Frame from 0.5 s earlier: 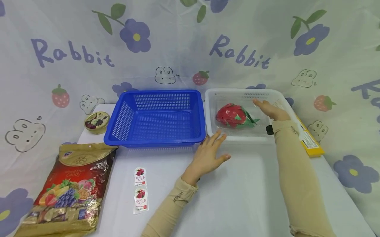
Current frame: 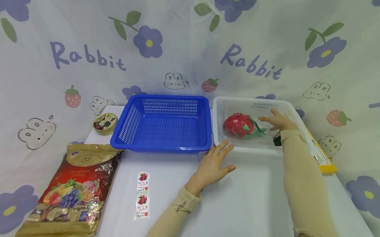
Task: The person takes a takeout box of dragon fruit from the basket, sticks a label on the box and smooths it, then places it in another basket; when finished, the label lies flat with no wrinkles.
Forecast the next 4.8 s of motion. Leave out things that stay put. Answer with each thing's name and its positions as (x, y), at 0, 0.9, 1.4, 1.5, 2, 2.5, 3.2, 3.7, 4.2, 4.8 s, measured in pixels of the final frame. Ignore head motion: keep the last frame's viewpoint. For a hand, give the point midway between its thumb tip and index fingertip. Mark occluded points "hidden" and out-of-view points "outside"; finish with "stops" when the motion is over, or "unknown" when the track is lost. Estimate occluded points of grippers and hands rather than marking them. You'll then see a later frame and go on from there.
clear plastic box of dragon fruit: (246, 126) (246, 129) (249, 127) (249, 127) (250, 125) (250, 125) (257, 124) (261, 125) (245, 137) (216, 148)
left hand: (232, 157) (234, 154) (235, 154) (234, 154) (235, 153) (235, 153) (234, 151) (230, 146) (210, 136) (184, 142)
right hand: (265, 113) (265, 118) (270, 115) (270, 114) (269, 112) (271, 114) (285, 117) (296, 122) (284, 136) (255, 146)

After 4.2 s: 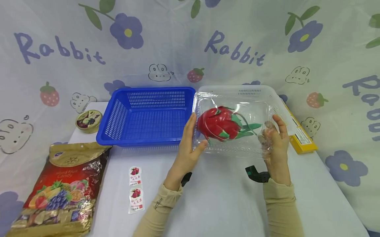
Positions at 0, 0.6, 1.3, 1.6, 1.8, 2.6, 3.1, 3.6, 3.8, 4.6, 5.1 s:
clear plastic box of dragon fruit: (231, 125) (204, 138) (188, 159) (188, 168) (188, 175) (187, 178) stops
dragon fruit sticker label: (135, 176) (135, 176) (135, 176) (135, 176) (135, 176) (135, 176) (135, 176) (135, 176) (135, 176) (138, 181) (140, 168)
clear backing strip with dragon fruit sticker: (136, 190) (136, 190) (136, 190) (136, 190) (136, 190) (136, 190) (136, 190) (136, 190) (136, 190) (142, 193) (141, 183)
left hand: (198, 126) (172, 134) (160, 161) (165, 173) (166, 179) (167, 183) (166, 180) (157, 178) (146, 175) (129, 184) (134, 179)
right hand: (268, 121) (241, 133) (228, 153) (225, 163) (222, 166) (209, 173) (211, 174) stops

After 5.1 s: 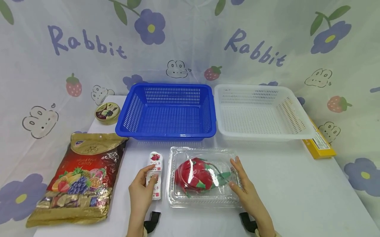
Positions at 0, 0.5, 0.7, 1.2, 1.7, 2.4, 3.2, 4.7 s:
dragon fruit sticker label: (156, 161) (151, 160) (167, 162) (209, 172) (212, 172) (210, 169) (206, 172) (205, 172)
clear backing strip with dragon fruit sticker: (156, 176) (152, 177) (167, 179) (209, 187) (221, 191) (257, 178) (250, 182) (250, 182)
left hand: (150, 172) (145, 172) (161, 174) (205, 187) (204, 180) (207, 180) (202, 183) (199, 170)
right hand: (228, 173) (234, 174) (227, 181) (213, 186) (224, 182) (262, 173) (256, 170) (204, 169)

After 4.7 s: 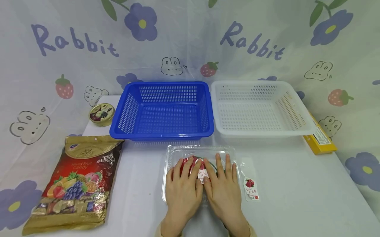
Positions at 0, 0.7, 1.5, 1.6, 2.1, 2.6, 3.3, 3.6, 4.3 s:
clear plastic box of dragon fruit: (201, 174) (201, 174) (201, 176) (201, 175) (193, 172) (163, 152) (149, 116) (150, 104) (164, 95)
dragon fruit sticker label: (202, 173) (203, 173) (204, 172) (205, 172) (192, 168) (159, 145) (143, 106) (143, 93) (164, 85)
left hand: (197, 171) (185, 173) (167, 173) (168, 173) (155, 169) (116, 148) (103, 115) (104, 103) (126, 87)
right hand: (202, 170) (217, 176) (224, 179) (224, 178) (216, 180) (189, 167) (195, 134) (188, 140) (187, 145)

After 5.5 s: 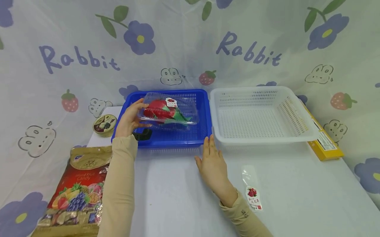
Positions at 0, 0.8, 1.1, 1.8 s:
clear plastic box of dragon fruit: (168, 111) (173, 115) (174, 117) (173, 119)
dragon fruit sticker label: (172, 103) (174, 107) (173, 110) (172, 113)
left hand: (141, 100) (144, 109) (143, 113) (142, 112)

